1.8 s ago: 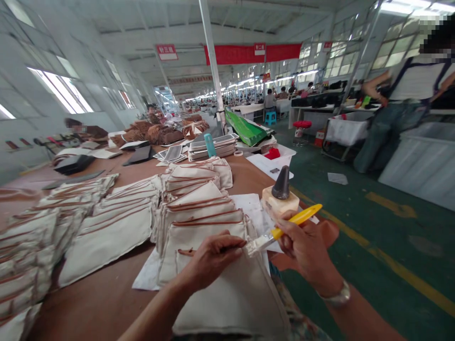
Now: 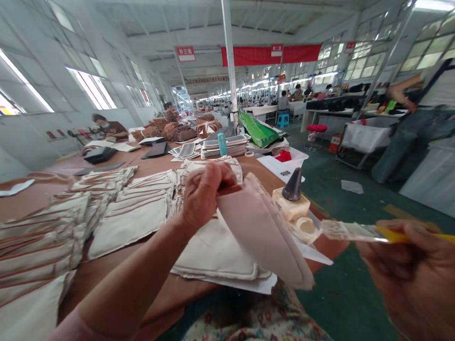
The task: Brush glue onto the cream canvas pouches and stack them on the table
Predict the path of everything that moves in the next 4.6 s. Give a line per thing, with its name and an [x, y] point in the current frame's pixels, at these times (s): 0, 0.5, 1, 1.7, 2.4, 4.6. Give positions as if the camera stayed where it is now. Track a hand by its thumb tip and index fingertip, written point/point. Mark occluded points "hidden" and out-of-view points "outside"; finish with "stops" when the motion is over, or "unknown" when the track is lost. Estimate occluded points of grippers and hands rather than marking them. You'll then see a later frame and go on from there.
yellow-handled glue brush: [387, 235] [356, 239] [342, 236] [291, 233] [308, 224] [342, 248]
cream canvas pouch: [264, 230] [228, 266] [232, 269] [235, 281] [232, 286] [124, 236]
left hand: [214, 169]/[230, 195] [220, 225]/[218, 224] [249, 236]/[246, 233] [242, 258]/[253, 250] [257, 266]/[256, 269] [243, 224]/[241, 223]
right hand: [392, 228]/[392, 234] [348, 227]/[350, 238] [333, 227]/[342, 244] [283, 224]/[285, 232] [295, 217]/[295, 225] [333, 238]/[338, 253]

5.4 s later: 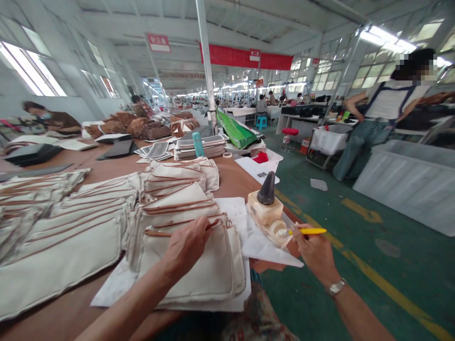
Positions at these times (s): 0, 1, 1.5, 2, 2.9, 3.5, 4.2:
yellow-handled glue brush: [302, 231] [292, 260] [279, 261] [283, 275] [306, 261] [317, 253] [260, 249]
cream canvas pouch: [186, 266] [202, 293] [203, 310] [175, 310] [291, 246] [175, 310] [183, 334]
left hand: [209, 230]/[206, 235] [217, 259]/[218, 263] [222, 270]/[225, 273] [226, 306]/[229, 303] [166, 200]/[182, 202] [185, 248]/[184, 252] [205, 275]/[203, 264]
right hand: [295, 228]/[296, 231] [272, 249]/[273, 259] [269, 255]/[266, 258] [269, 267]/[273, 280] unknown

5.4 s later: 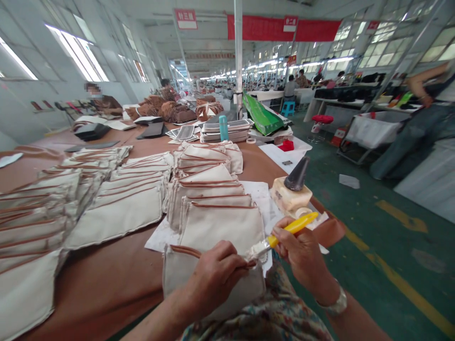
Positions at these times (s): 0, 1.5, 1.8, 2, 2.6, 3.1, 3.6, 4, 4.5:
yellow-handled glue brush: [282, 235] hidden [319, 232] [334, 240] [361, 248] [346, 247] [314, 226] [291, 219] [306, 217]
cream canvas pouch: [212, 282] [111, 219] stops
cream canvas pouch: [220, 225] [220, 225] [222, 231] [224, 233] [227, 239] [227, 245] [231, 244] [234, 256] [235, 262]
left hand: [245, 268]/[250, 267] [140, 184]/[143, 178] [235, 214]/[235, 209] [245, 212]/[242, 209] [225, 227]/[223, 229] [241, 220]/[244, 216] [251, 224]/[244, 229] [250, 234]/[242, 238] [254, 238]/[243, 249]

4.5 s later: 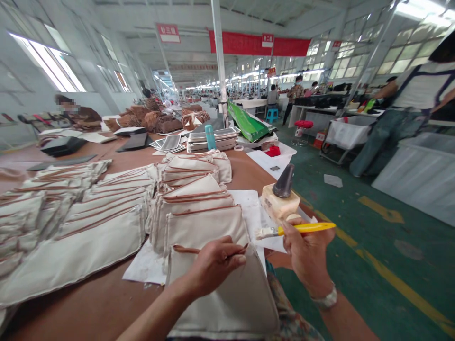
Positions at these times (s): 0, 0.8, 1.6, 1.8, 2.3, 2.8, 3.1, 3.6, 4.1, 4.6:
yellow-handled glue brush: [296, 229] [289, 252] [387, 242] [347, 231] [319, 221] [333, 230] [349, 238] [288, 245] [326, 258] [316, 267]
cream canvas pouch: [224, 294] [216, 281] [198, 273] [202, 276] [213, 270] [216, 274] [216, 277] [227, 296] [228, 297] [199, 293]
left hand: [245, 258]/[234, 271] [248, 283]/[239, 285] [182, 201]/[185, 220] [201, 229]/[197, 235] [221, 223]/[215, 233] [223, 228]/[220, 236] [229, 233]/[231, 240] [238, 255]/[240, 265] [242, 266]/[246, 272] [246, 302]/[257, 292]
right hand: [283, 223]/[284, 229] [279, 242]/[284, 252] [372, 233]/[372, 239] [334, 223]/[334, 230] [309, 217]/[309, 221] [326, 225]/[324, 228] [336, 230]/[335, 232] [281, 239]/[278, 242] [300, 249]/[297, 250] [307, 257]/[311, 269]

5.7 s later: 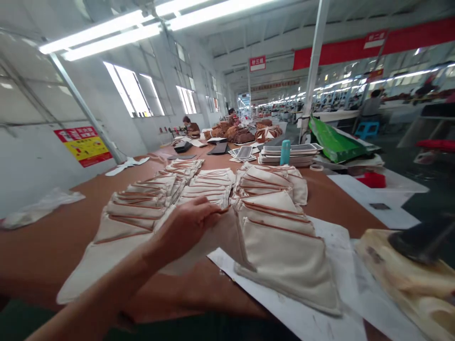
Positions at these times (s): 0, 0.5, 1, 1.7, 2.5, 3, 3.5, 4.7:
cream canvas pouch: [213, 242] [191, 227] stops
cream canvas pouch: [288, 262] [288, 262] [290, 259] outside [333, 336] [368, 332] [288, 284] [283, 285]
left hand: [219, 216]/[223, 218] [261, 214]/[264, 210] [321, 246]/[314, 244] [378, 319]/[372, 325] outside [427, 321]/[377, 300] [275, 195]/[270, 215] [299, 253]/[296, 253]

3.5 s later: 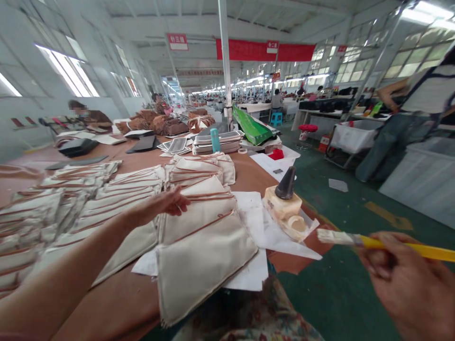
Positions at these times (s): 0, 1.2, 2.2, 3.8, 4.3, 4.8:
yellow-handled glue brush: [384, 244] [327, 230] [279, 227] hidden hidden [305, 236]
cream canvas pouch: [205, 261] [211, 263] [222, 285] [133, 281] [78, 269] [78, 269]
cream canvas pouch: [196, 218] [196, 218] [196, 218] [196, 218] [204, 226] [207, 228]
left hand: [186, 187]/[190, 208] [220, 230]/[218, 231] [237, 245]/[237, 252] [114, 234]/[118, 232] [199, 210]/[200, 204] [229, 206]/[226, 210]
right hand: [379, 236]/[377, 243] [318, 225]/[320, 228] [272, 219]/[274, 227] unknown

